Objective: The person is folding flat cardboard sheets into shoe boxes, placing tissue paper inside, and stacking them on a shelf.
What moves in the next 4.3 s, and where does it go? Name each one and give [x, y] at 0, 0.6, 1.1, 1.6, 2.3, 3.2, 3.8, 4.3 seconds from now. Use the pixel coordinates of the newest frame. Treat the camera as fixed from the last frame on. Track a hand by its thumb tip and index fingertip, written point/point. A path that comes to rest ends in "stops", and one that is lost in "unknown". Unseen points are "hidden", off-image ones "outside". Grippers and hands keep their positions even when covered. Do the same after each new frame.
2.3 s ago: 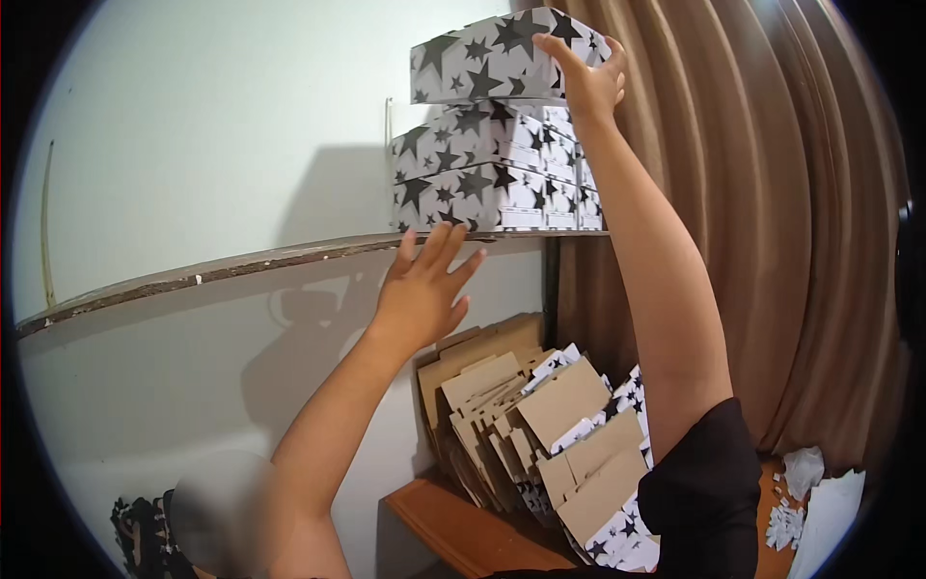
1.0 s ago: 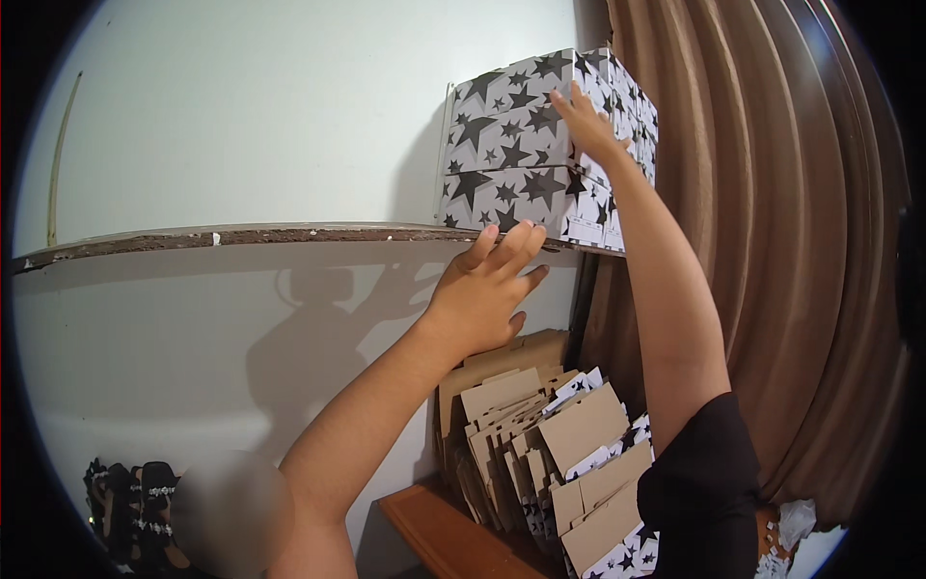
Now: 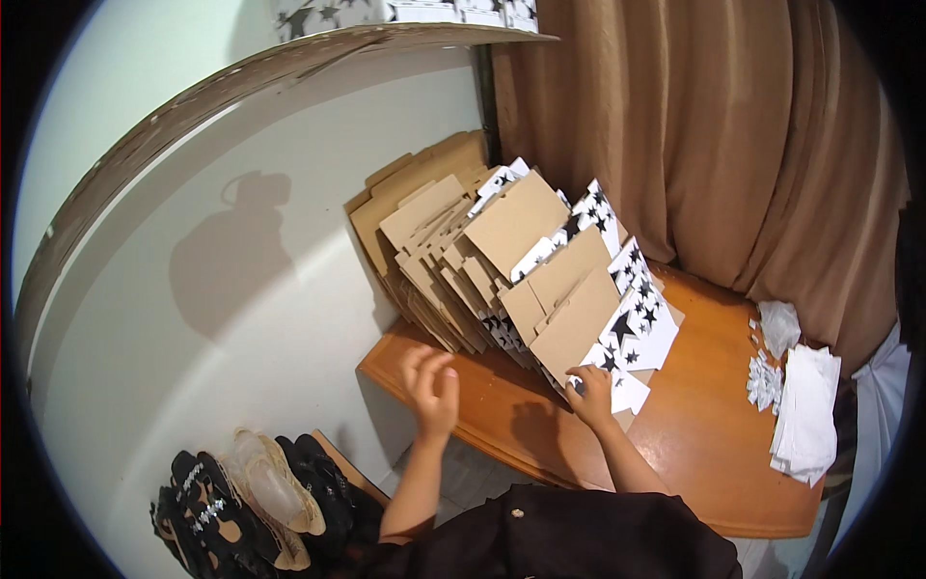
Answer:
star-patterned shoe box: [603, 333] [604, 345] [630, 370] [696, 382] [779, 438] [753, 473] [740, 485] [717, 493]
left hand: [451, 374]/[449, 361] [574, 456]/[582, 438] [610, 451]/[619, 434] [642, 399]/[633, 403] [695, 381]/[702, 378] [716, 398]/[708, 391] [708, 409]/[706, 407] [691, 420]/[696, 437]
right hand: [567, 388]/[570, 376] [602, 439]/[618, 420] [629, 462]/[636, 454] [739, 459]/[738, 453] [814, 500]/[803, 483] [788, 502]/[783, 486] [784, 501]/[778, 489] [755, 512]/[746, 505]

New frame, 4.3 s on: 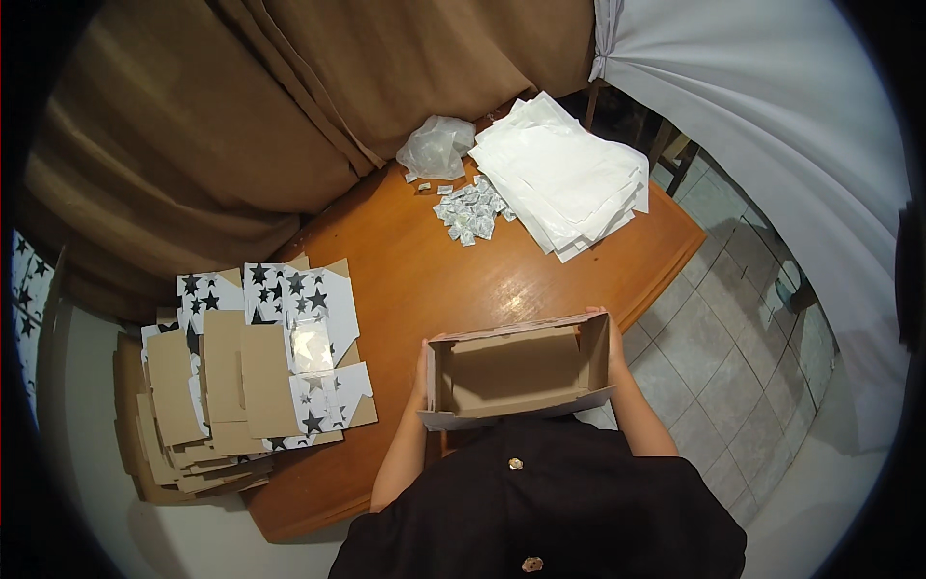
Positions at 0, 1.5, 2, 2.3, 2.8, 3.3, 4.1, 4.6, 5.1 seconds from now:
star-patterned shoe box: [517, 371] [504, 360] [504, 358] [508, 354] [508, 360] stops
left hand: [423, 338]/[452, 335] [414, 346]/[420, 330] [400, 345]/[401, 332] [485, 402]/[499, 381] [479, 391]/[457, 345] [470, 381]/[445, 341] [462, 395]/[460, 370] [447, 375]/[430, 350] [461, 361]/[423, 332]
right hand: [604, 308]/[587, 311] [577, 333]/[579, 291] [587, 322]/[580, 287] [604, 314]/[591, 288] [605, 316]/[588, 295] [543, 349]/[558, 298] [551, 327]/[549, 307] [562, 325]/[560, 310] [546, 337]/[561, 303]

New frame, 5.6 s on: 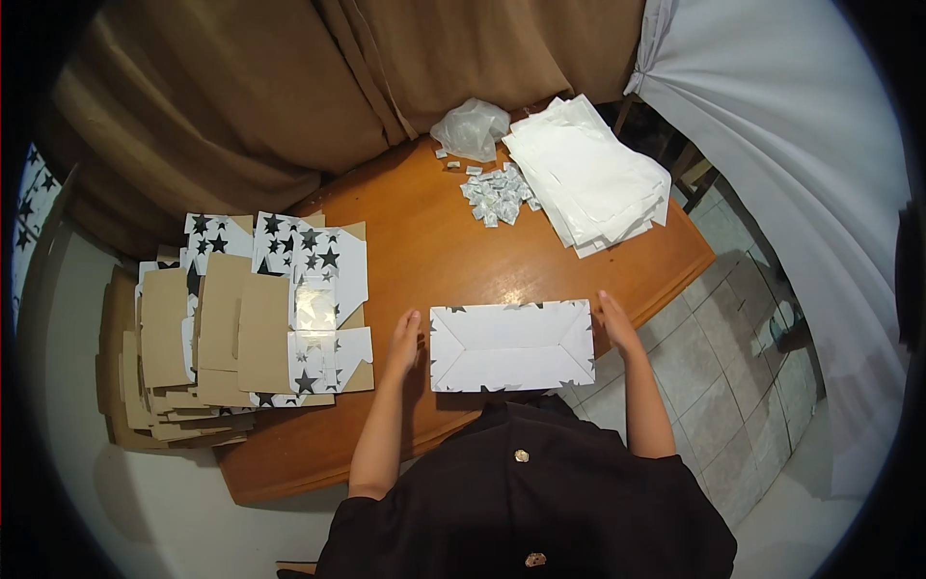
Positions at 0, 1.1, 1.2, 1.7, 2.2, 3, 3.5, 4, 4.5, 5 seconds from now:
star-patterned shoe box: [511, 346] [494, 297] [492, 301] [489, 307] [488, 305] [484, 275] [492, 261] [492, 261] [479, 277] [478, 282]
white tissue paper sheet: [584, 172] [584, 172] [584, 172] [584, 172] [584, 172] [579, 173] [582, 173] [590, 180] [584, 218] [575, 212]
left hand: [416, 316]/[414, 314] [440, 343]/[423, 313] [440, 350]/[423, 321] [444, 358]/[441, 340] [455, 358]/[449, 341] [451, 339]/[440, 317] [472, 314]/[456, 289] [546, 281]/[550, 255] [527, 317]/[537, 300] [500, 329]/[519, 318]
right hand: [600, 298]/[599, 295] [587, 324]/[591, 310] [584, 328]/[587, 315] [574, 341]/[563, 321] [564, 338]/[559, 310] [597, 244]/[598, 222] [604, 230]/[602, 226] [599, 250]/[596, 247] [597, 279]/[594, 275] [598, 267]/[594, 260]

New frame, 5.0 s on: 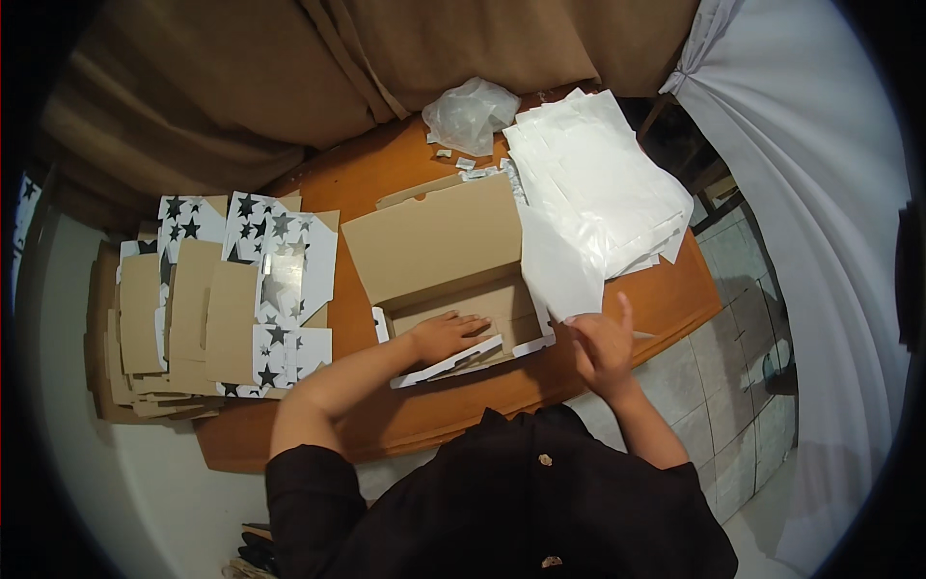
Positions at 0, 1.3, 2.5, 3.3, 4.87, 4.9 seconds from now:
star-patterned shoe box: [451, 294] [323, 279] [445, 290] stops
white tissue paper sheet: [560, 268] [440, 328] [458, 306] [461, 327] stops
left hand: [468, 347]/[491, 337] [382, 364]/[371, 345] [469, 330]/[486, 309] [477, 346]/[490, 338] [481, 330]/[480, 330] [485, 325]/[483, 326]
right hand: [578, 329]/[573, 323] [600, 306]/[590, 213] [525, 297]/[535, 281] [545, 289]/[542, 278] [530, 202]/[528, 197] [531, 200]/[530, 194]

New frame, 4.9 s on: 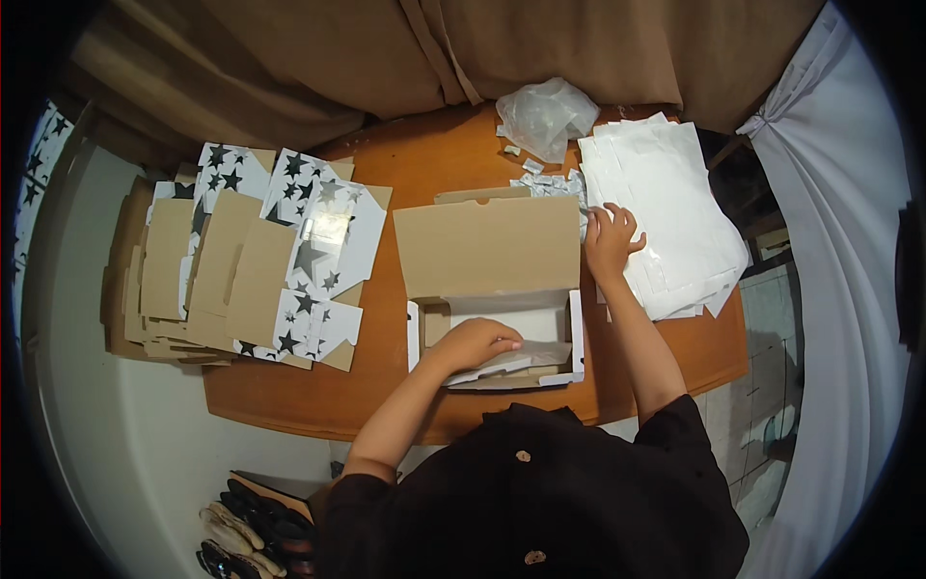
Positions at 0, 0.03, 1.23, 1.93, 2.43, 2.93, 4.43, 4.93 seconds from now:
white tissue paper sheet: [505, 340] [505, 339] [489, 353] [483, 354] [490, 345] [487, 347] [485, 339] [471, 349]
small silica gel packet: [586, 211] [588, 211] [543, 316] hidden hidden hidden [528, 349] [462, 343]
left hand: [517, 348]/[516, 345] [522, 344]/[520, 342] [476, 325]/[475, 319] [481, 323]/[479, 316] [487, 316]/[481, 310] [505, 309]/[515, 284] [484, 330]/[502, 315] [452, 333]/[461, 314]
right hand: [592, 225]/[592, 219] [595, 223]/[594, 217] [568, 305]/[564, 296] [517, 352]/[516, 344] [518, 320]/[521, 322] [527, 330]/[530, 335] [544, 335]/[545, 333] [514, 333]/[508, 322]

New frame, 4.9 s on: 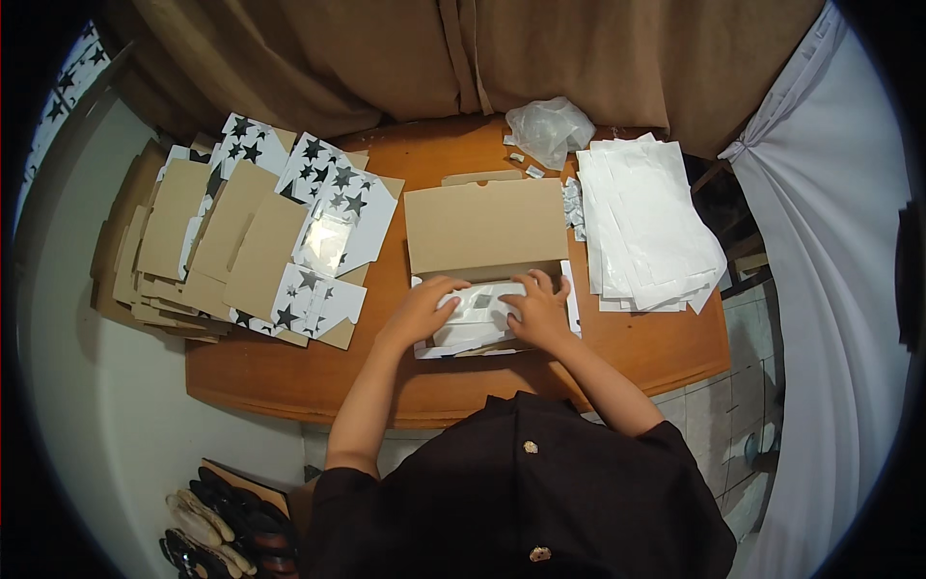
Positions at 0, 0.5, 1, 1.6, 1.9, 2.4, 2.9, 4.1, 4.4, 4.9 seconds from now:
star-patterned shoe box: [489, 275] [491, 274] [498, 299] [503, 299] [502, 300] [503, 296] [504, 295] [504, 286] stops
left hand: [457, 308]/[465, 292] [453, 361]/[440, 323] [451, 344]/[433, 323] [486, 364]/[490, 356] [481, 373]/[489, 359] [469, 338]/[457, 314] [462, 339]/[457, 319] [468, 334]/[467, 315] stops
right hand: [513, 314]/[508, 304] [562, 227]/[586, 209] [559, 277]/[598, 237] [534, 339]/[573, 292] [532, 345]/[552, 319] [533, 343]/[549, 320] [535, 345]/[547, 320] [518, 338]/[508, 331] [519, 340]/[508, 331] [510, 325]/[514, 311]

